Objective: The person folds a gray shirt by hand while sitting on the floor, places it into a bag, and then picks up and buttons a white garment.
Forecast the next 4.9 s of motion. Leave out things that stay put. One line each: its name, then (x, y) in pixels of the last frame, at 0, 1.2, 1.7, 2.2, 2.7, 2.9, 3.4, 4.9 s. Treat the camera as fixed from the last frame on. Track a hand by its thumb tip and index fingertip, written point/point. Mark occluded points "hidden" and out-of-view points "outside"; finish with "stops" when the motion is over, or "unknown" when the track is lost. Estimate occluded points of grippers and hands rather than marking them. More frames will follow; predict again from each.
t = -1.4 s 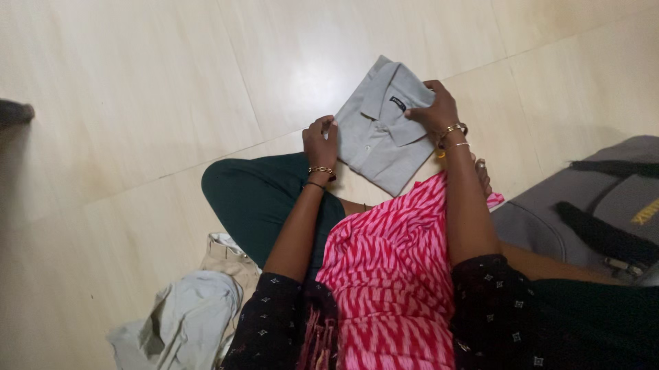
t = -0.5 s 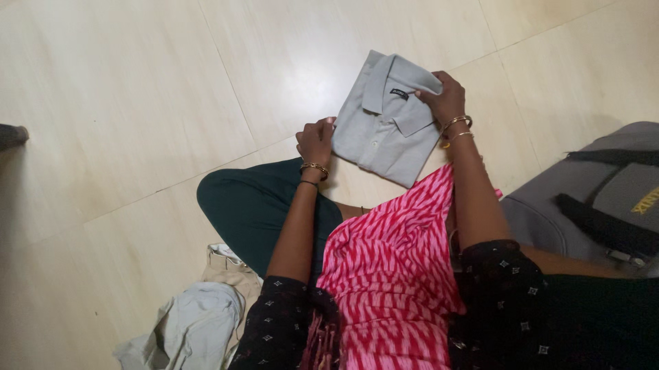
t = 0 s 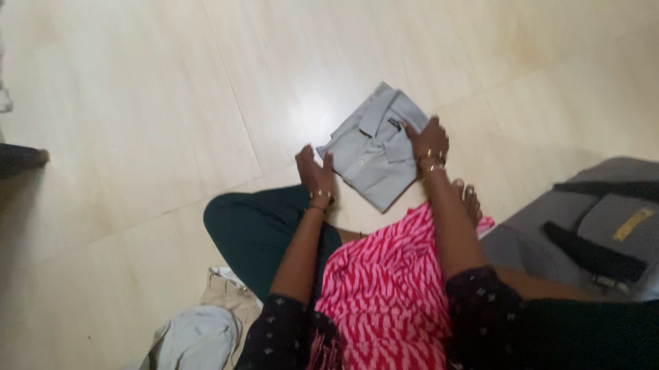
folded gray polo shirt: (375, 147) (454, 136) outside (603, 80) (590, 86) (580, 85) (608, 73) (560, 99)
left hand: (331, 152)/(310, 146) (398, 153)/(395, 131) (588, 43)/outside (563, 80)/(592, 3) (569, 107)/(587, 97) (548, 153)/(528, 129) (523, 164)/(513, 143) (568, 140)/(580, 124)
right hand: (402, 126)/(430, 126) (499, 146)/(515, 111) outside outside (642, 101)/(646, 103) (629, 107)/(642, 104) (563, 123)/(556, 128) (544, 132)/(577, 80)

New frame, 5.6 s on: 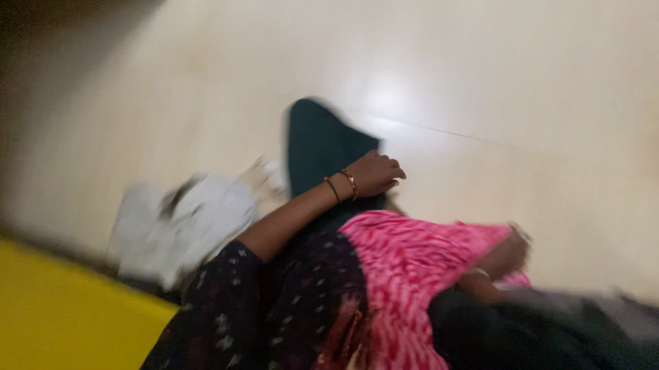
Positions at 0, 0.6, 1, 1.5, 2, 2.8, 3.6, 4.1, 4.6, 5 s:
white button-up shirt: (185, 226) (164, 290) (151, 279) (155, 176) (448, 130) (460, 140) (464, 89) (490, 153) (484, 153) (483, 146)
left hand: (396, 184)/(403, 178) (186, 253)/(159, 244) (199, 247)/(186, 241) (119, 162)/(117, 138) (343, 133)/(359, 134) (351, 130)/(344, 146) (326, 55)/(319, 73) (350, 188)/(353, 202) (398, 203)/(387, 185) (381, 138)/(376, 136)
right hand: (483, 178)/(512, 131) (435, 203)/(420, 173) (453, 197)/(437, 177) (459, 207)/(445, 196) (506, 164)/(514, 165) (611, 172)/(610, 165) outside (612, 206)/(647, 198) (415, 196)/(411, 178) (407, 225)/(397, 215)

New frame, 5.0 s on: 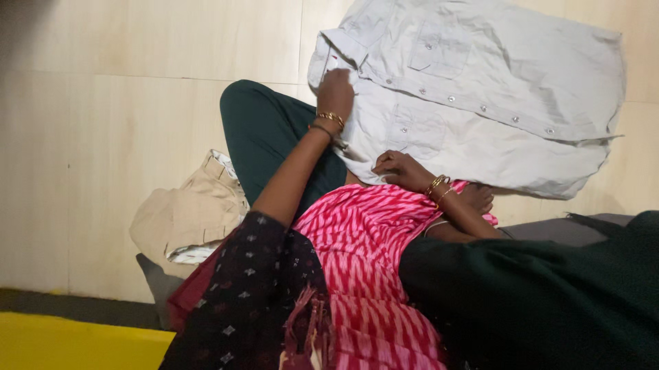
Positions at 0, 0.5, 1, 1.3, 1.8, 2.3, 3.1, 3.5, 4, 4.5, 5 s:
white button-up shirt: (463, 95) (470, 96) (484, 100) (479, 103) (480, 106) (479, 106) (481, 107) (480, 111) (476, 111) stops
left hand: (352, 88)/(347, 86) (368, 100)/(363, 92) (396, 146)/(393, 140) (393, 145)/(389, 139) (393, 144)/(390, 137) (395, 151)/(393, 145) (389, 133)/(383, 127) (385, 140)/(383, 133) (389, 140)/(390, 135) (392, 147)/(392, 137) (400, 153)/(395, 140)
right hand: (384, 181)/(374, 172) (389, 166)/(386, 161) (399, 150)/(405, 137) (400, 146)/(404, 142) (399, 149)/(403, 147) (401, 148)/(403, 149) (423, 127)/(422, 130) (385, 137)/(384, 126) (406, 145)/(417, 132) (405, 146)/(410, 145) (429, 116)/(431, 118)

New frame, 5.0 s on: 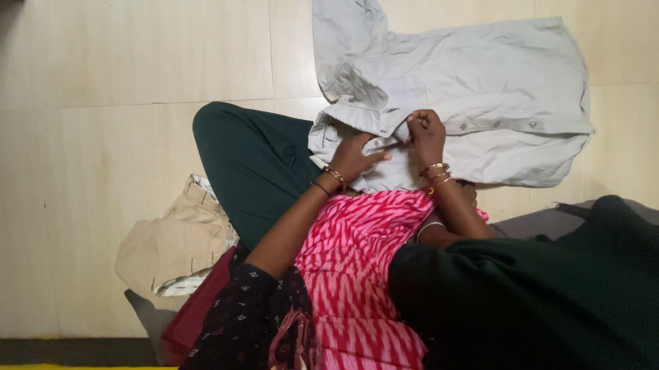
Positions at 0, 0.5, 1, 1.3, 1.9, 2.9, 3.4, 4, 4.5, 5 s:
white button-up shirt: (453, 105) (443, 103) (440, 112) (441, 109) (435, 111) (438, 108) (432, 108) stops
left hand: (384, 156)/(379, 143) (337, 135)/(336, 130) (375, 146)/(371, 145) (373, 144)/(365, 135) (377, 144)/(369, 144) (383, 148)/(378, 138) (381, 136)/(378, 141) (382, 146)/(380, 138) (385, 146)/(385, 140) (390, 152)/(386, 148)
right hand: (410, 116)/(412, 119) (394, 119)/(402, 95) (383, 149)/(389, 138) (379, 143)/(383, 136) (384, 145)/(385, 142) (396, 115)/(395, 107) (398, 135)/(402, 124) (391, 149)/(396, 138) (392, 147)/(397, 144) (403, 133)/(405, 133)

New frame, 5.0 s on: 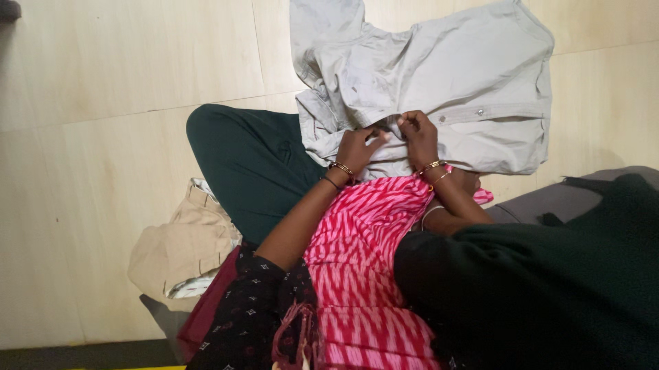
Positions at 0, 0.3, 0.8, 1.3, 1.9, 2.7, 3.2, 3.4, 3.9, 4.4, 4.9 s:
white button-up shirt: (424, 90) (414, 94) (403, 96) (405, 93) (403, 95) (404, 95) (401, 95) (403, 94) (399, 91) stops
left hand: (388, 140)/(383, 137) (373, 127)/(372, 122) (355, 120)/(354, 112) (374, 136)/(374, 126) (383, 135)/(381, 134) (389, 145)/(392, 140) (363, 125)/(362, 122) (365, 128)/(366, 125) (390, 128)/(374, 128) (389, 132)/(386, 128) (384, 132)/(381, 128)
right hand: (400, 120)/(402, 119) (432, 85)/(437, 76) (396, 134)/(402, 125) (390, 135)/(394, 124) (388, 135)/(391, 126) (397, 124)/(400, 126) (421, 102)/(427, 99) (397, 133)/(404, 126) (392, 137)/(398, 122) (398, 129)/(401, 127) (398, 129)/(401, 130)

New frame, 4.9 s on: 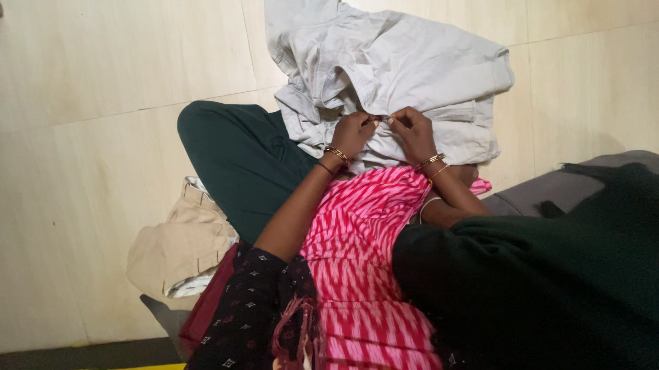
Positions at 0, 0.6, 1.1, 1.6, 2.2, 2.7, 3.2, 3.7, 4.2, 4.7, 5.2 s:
left hand: (376, 124)/(373, 120) (388, 130)/(386, 126) (382, 122)/(379, 119) (393, 127)/(387, 112) (386, 124)/(382, 120) (386, 126)/(384, 121) (387, 127)/(384, 124) (390, 128)/(384, 125) (364, 109)/(363, 108) (315, 122)/(282, 86) (285, 77)/(269, 58)
right hand: (390, 121)/(393, 122) (415, 89)/(415, 89) (398, 118)/(406, 108) (402, 115)/(404, 111) (397, 117)/(403, 114) (392, 127)/(396, 122) (392, 124)/(397, 118) (395, 123)/(399, 118) (467, 91)/(469, 87) (415, 137)/(417, 102) (557, 74)/(563, 58)

